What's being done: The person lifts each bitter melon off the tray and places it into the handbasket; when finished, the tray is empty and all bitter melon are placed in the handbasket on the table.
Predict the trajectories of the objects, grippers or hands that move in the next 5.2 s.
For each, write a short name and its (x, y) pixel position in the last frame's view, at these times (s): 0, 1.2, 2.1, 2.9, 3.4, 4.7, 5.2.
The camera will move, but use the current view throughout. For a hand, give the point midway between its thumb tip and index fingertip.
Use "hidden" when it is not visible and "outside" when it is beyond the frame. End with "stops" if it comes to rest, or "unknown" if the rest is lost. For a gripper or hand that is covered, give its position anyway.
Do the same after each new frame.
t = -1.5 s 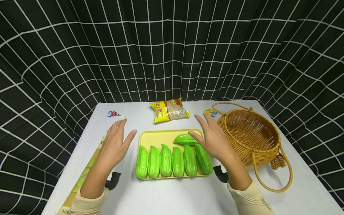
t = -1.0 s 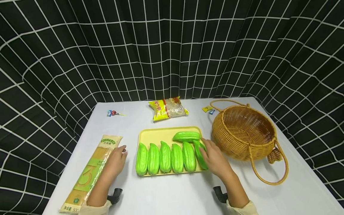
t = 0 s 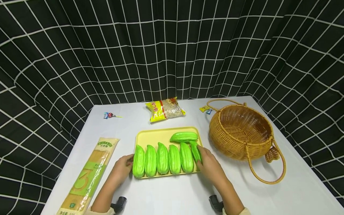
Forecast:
green bitter melon: (196, 154) (226, 127) (229, 131) stops
green bitter melon: (186, 158) (186, 158) (186, 158) (185, 156) (198, 144) (238, 137) hidden
right hand: (201, 152) (238, 124) (212, 134) (187, 155) (203, 143) (237, 129) (203, 137)

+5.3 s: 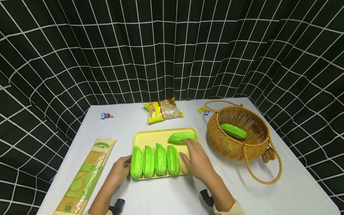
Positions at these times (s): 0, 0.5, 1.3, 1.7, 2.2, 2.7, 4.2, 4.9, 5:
green bitter melon: (173, 160) (173, 159) (183, 148) (233, 120) (232, 128) hidden (242, 135) stops
green bitter melon: (161, 159) (161, 159) (161, 159) (161, 159) (161, 159) (161, 159) (163, 157) (216, 123) (227, 122)
right hand: (185, 146) (173, 159) (188, 148) (236, 124) (239, 128) (223, 129) (169, 159) (222, 130) (232, 129)

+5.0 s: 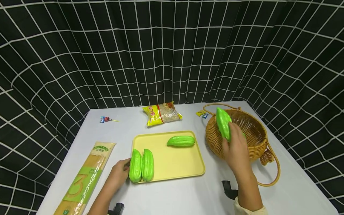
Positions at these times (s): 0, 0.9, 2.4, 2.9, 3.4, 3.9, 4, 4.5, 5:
green bitter melon: (224, 124) (227, 133) (225, 136) stops
green bitter melon: (147, 165) (147, 165) (150, 163) (154, 161) (203, 127) (229, 130) (229, 130) (227, 129) (222, 121)
right hand: (229, 131) (233, 135) (155, 165) (161, 162) (210, 135) (236, 133) (236, 134) (230, 132) (147, 162)

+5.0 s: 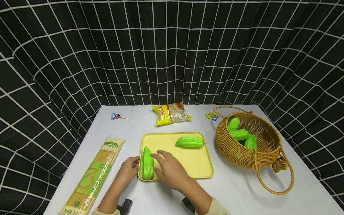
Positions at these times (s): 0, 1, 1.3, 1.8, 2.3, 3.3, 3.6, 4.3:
green bitter melon: (147, 164) (161, 155) (199, 133) (248, 131) (245, 136) (250, 143) stops
green bitter melon: (190, 142) (190, 142) (190, 142) (190, 142) (190, 142) (189, 142) (189, 142) (205, 131)
right hand: (157, 161) (167, 161) (204, 141) (248, 137) (243, 138) (199, 143) (199, 141) (216, 134)

